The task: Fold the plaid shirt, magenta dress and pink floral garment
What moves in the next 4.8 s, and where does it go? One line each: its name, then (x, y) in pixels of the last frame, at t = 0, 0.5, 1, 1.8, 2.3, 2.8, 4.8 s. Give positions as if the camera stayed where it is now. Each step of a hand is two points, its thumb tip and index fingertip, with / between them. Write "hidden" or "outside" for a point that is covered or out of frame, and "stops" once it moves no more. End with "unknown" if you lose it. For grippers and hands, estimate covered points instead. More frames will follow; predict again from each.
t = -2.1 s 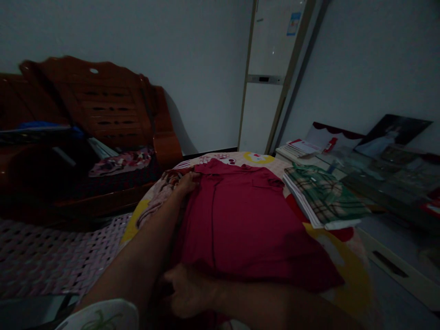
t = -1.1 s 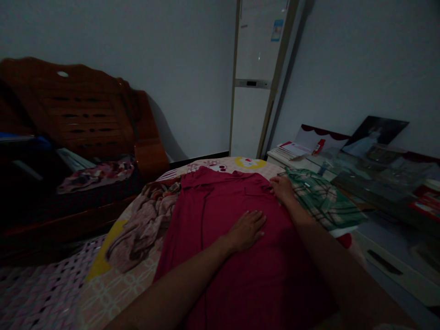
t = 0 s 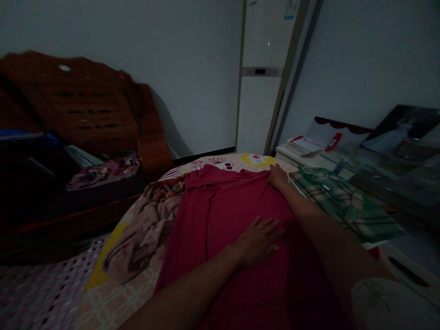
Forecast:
magenta dress: (244, 243) (244, 244) (244, 245) (241, 250) (242, 250) (244, 256) (235, 257)
left hand: (281, 248)/(286, 232) (281, 249)/(286, 231) (281, 250)/(289, 236) (281, 249)/(286, 231) outside outside (277, 303)/(278, 305)
right hand: (271, 174)/(270, 169) (281, 189)/(282, 190) (283, 190)/(279, 188) (320, 246)/(320, 249) (336, 279)/(335, 267) (346, 294)/(333, 271) (272, 173)/(272, 178)

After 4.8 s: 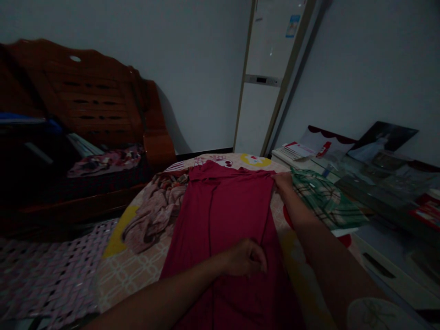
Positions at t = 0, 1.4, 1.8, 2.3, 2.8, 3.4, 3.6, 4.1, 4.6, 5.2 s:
magenta dress: (232, 238) (228, 239) (225, 239) (226, 237) (225, 236) (225, 238) stops
left hand: (266, 273)/(267, 275) (243, 316)/outside (245, 309)/(267, 317) (244, 294)/(262, 300) (250, 289)/(257, 296) (256, 300)/(260, 307) (261, 302)/(260, 305) (279, 316)/(280, 320) (268, 270)/(255, 271) (269, 254)/(254, 255)
right hand: (267, 172)/(267, 176) (251, 205)/(250, 205) (252, 205)/(252, 207) (253, 203)/(251, 205) (254, 203)/(251, 205) (255, 204)/(252, 204) (257, 205)/(261, 210) (270, 231)/(278, 233) (279, 275)/(291, 278) (270, 291)/(277, 271)

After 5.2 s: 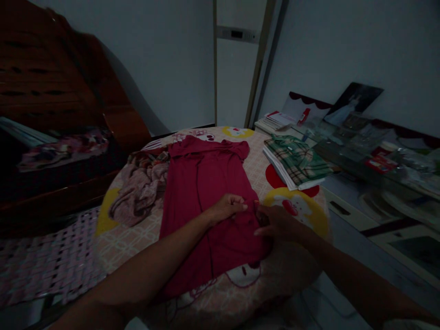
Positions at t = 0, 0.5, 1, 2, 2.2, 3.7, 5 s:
left hand: (251, 207)/(239, 211) (250, 206)/(240, 211) (255, 238)/(256, 237) (246, 218)/(246, 195) unknown
right hand: (255, 234)/(260, 220) (260, 233)/(271, 225) (281, 243)/(273, 242) (232, 166)/(229, 161) (228, 160)/(227, 156) (208, 251)/(201, 258) (234, 215)/(234, 214)

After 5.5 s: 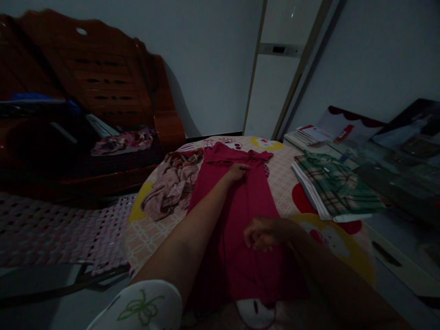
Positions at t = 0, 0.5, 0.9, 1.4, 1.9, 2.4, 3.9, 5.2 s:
left hand: (243, 174)/(251, 169) (239, 173)/(245, 169) (211, 164)/(212, 162) (209, 165)/(203, 164) (203, 164)/(203, 161) (224, 164)/(226, 162) (228, 170)/(232, 167) (229, 164)/(228, 163)
right hand: (257, 250)/(252, 251) (254, 261)/(251, 258) (247, 248)/(245, 246) (251, 216)/(248, 216) (252, 207)/(250, 209) (249, 233)/(249, 230) (245, 274)/(242, 270) (242, 233)/(244, 235)

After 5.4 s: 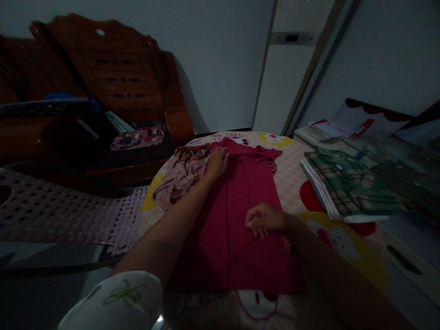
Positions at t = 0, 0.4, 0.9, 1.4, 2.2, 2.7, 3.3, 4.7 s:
magenta dress: (241, 208) (240, 208) (240, 207) (238, 205) (237, 204) (238, 206) (238, 204) (238, 179)
left hand: (229, 157)/(230, 152) (217, 161)/(218, 157) (227, 172)/(229, 171) (226, 250)/(228, 251) (231, 279)/(233, 268) (230, 274)/(230, 272) (217, 264)/(231, 255) (206, 174)/(208, 173)
right hand: (246, 227)/(248, 229) (246, 226)/(247, 228) (248, 230)/(249, 230) (263, 247)/(263, 245) (262, 288)/(250, 270) (265, 279)/(251, 272) (273, 271)/(260, 270) (276, 185)/(272, 181)

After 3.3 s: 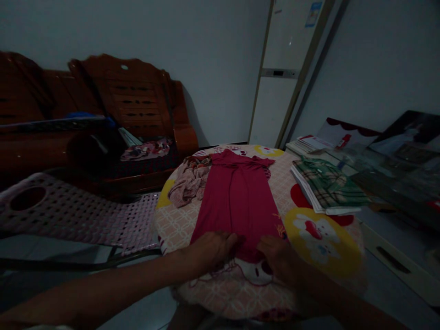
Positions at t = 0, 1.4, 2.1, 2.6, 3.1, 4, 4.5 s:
magenta dress: (239, 202) (238, 184) (238, 179) (246, 197) (247, 218) (244, 217) (244, 216)
left hand: (222, 251)/(234, 244) (210, 180)/(212, 179) (229, 202)/(237, 198) (234, 229)/(242, 234) (223, 158)/(226, 159) (210, 164)/(211, 163) (226, 164)/(227, 161)
right hand: (269, 256)/(259, 257) (270, 188)/(267, 185) (255, 203)/(249, 203) unknown

